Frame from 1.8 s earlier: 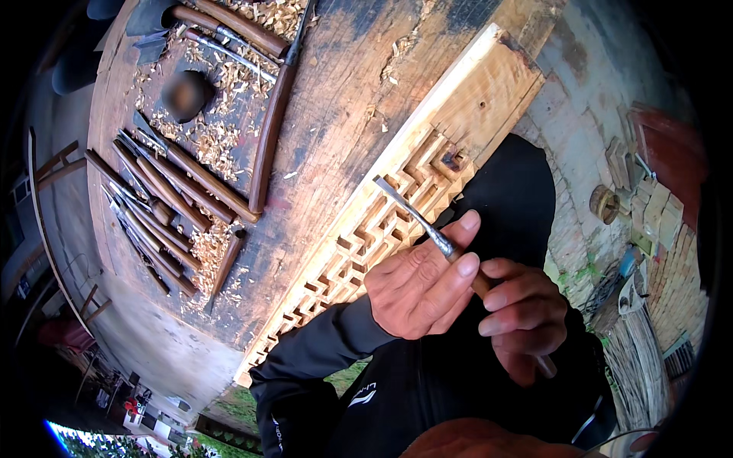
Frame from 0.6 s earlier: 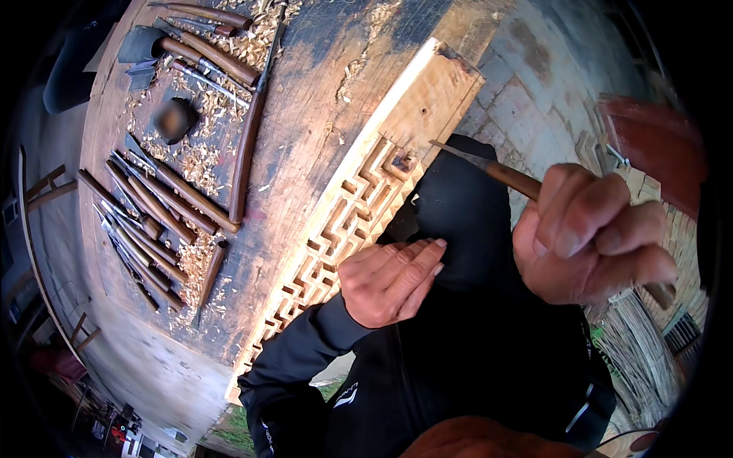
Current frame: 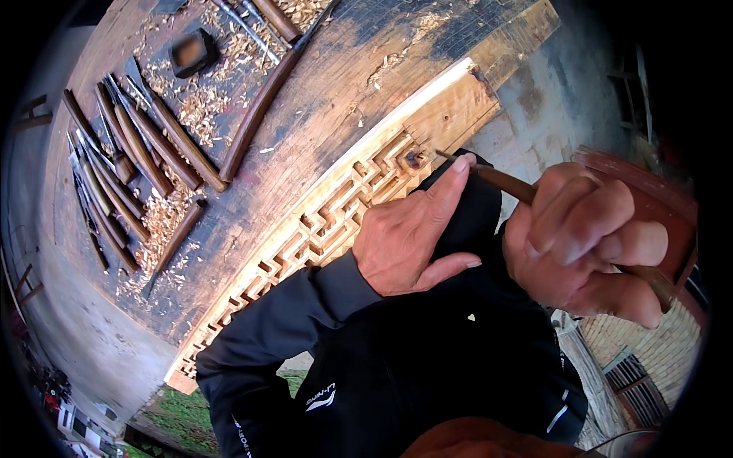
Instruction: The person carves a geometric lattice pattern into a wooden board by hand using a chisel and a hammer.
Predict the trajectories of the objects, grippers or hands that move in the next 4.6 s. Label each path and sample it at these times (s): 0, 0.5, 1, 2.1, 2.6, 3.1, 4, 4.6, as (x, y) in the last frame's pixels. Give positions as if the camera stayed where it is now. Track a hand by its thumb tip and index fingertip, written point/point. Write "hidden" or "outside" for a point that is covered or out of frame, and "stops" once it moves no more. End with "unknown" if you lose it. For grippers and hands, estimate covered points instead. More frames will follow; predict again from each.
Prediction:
narrow chisel with brown wooden handle: (523, 192) (502, 173) (491, 168) (508, 169) (499, 163) (492, 163) (491, 162) (494, 181)
left hand: (471, 261)/(457, 153) (475, 260)/(446, 148) (475, 257)/(440, 144) (460, 252)/(449, 147) (463, 251)/(440, 142) (462, 255)/(439, 149) (458, 247)/(438, 144) (455, 246)/(442, 151)
right hand: (635, 341)/(595, 259) (649, 329)/(578, 234) (639, 330)/(558, 225) (660, 325)/(592, 231) (661, 314)/(572, 217) (659, 306)/(567, 214) (664, 298)/(569, 209) (624, 325)/(561, 245)

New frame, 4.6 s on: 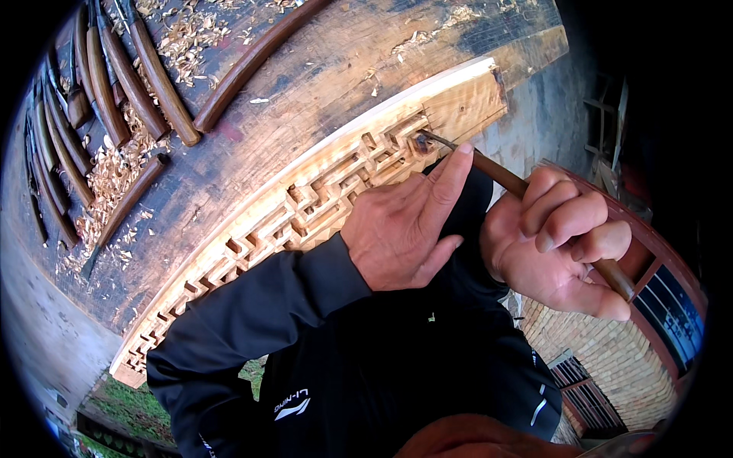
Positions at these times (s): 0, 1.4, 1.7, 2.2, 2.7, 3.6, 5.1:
narrow chisel with brown wooden handle: (513, 184) (520, 158) (547, 209) (528, 207) (525, 185) (511, 175) (547, 187)
left hand: (446, 241)/(462, 142) (438, 237)/(452, 126) (447, 242)/(476, 144) (440, 256)/(477, 160) (454, 249)/(478, 150) (443, 249)/(464, 139) (431, 230)/(471, 182)
right hand: (616, 330)/(573, 255) (641, 296)/(580, 195) (632, 337)/(590, 271) (631, 310)/(591, 276) (637, 288)/(584, 260) (639, 242)/(585, 230) (638, 211)/(596, 225)

